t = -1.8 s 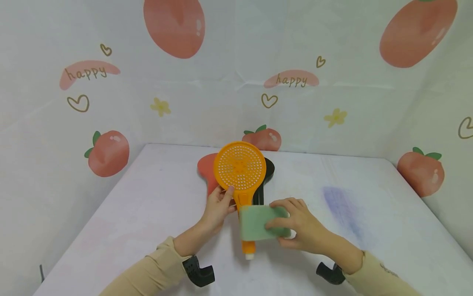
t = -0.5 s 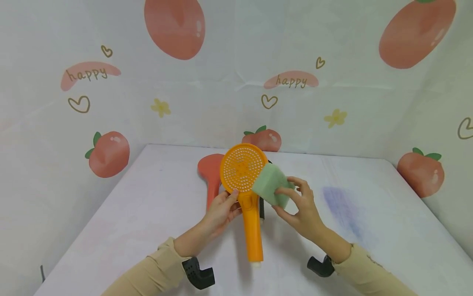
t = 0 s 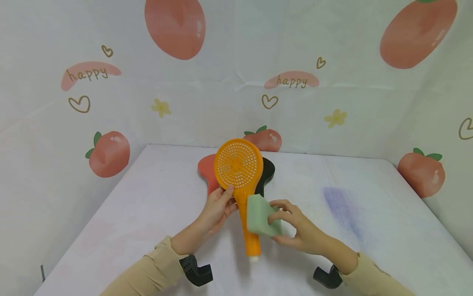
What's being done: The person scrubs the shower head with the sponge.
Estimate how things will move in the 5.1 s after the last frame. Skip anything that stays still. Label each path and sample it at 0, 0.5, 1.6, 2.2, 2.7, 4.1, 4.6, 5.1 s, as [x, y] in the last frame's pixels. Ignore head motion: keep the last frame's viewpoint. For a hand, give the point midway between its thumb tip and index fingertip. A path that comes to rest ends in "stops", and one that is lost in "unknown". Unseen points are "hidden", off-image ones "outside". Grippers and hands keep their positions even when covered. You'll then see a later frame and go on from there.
orange shower head: [243, 187] [241, 183] [234, 178] [248, 189] stops
green sponge: [263, 216] [266, 213] [271, 220] [270, 204] [269, 205] [273, 197] [271, 197] [262, 236]
left hand: [233, 187] [232, 184] [225, 178] [240, 188] [243, 190] [252, 198] [247, 192] [239, 188]
right hand: [269, 233] [272, 231] [277, 233] [271, 222] [270, 223] [276, 212] [275, 212] [268, 245]

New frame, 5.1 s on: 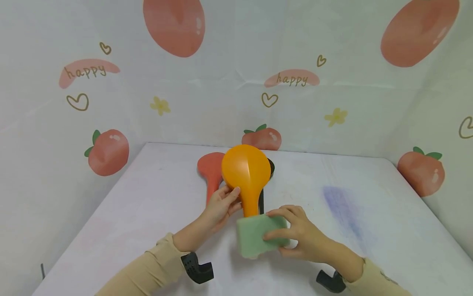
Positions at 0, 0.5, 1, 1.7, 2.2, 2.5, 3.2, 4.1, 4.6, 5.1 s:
orange shower head: [249, 189] [248, 184] [249, 189] [247, 187] [247, 185] [243, 184] [230, 175] [222, 174] stops
green sponge: [262, 234] [268, 199] [261, 230] [265, 231] [267, 199] [259, 224] [269, 212] [256, 227] [277, 201] [277, 202]
left hand: [239, 187] [240, 188] [238, 187] [236, 185] [238, 186] [232, 183] [219, 175] [214, 173] stops
right hand: [268, 243] [272, 214] [266, 239] [272, 242] [270, 217] [266, 239] [274, 220] [261, 240] [280, 210] [282, 208]

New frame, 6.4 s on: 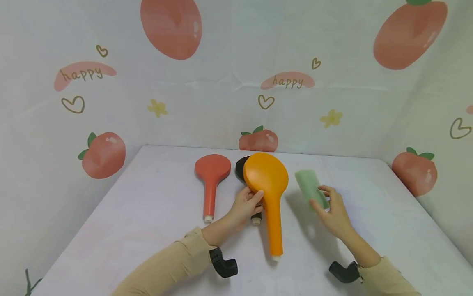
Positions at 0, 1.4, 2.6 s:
orange shower head: [271, 196] [298, 189] [298, 186]
green sponge: [311, 190] [339, 197] [339, 200]
left hand: [261, 190] [291, 182] [286, 180]
right hand: [315, 195] [343, 202] [343, 204]

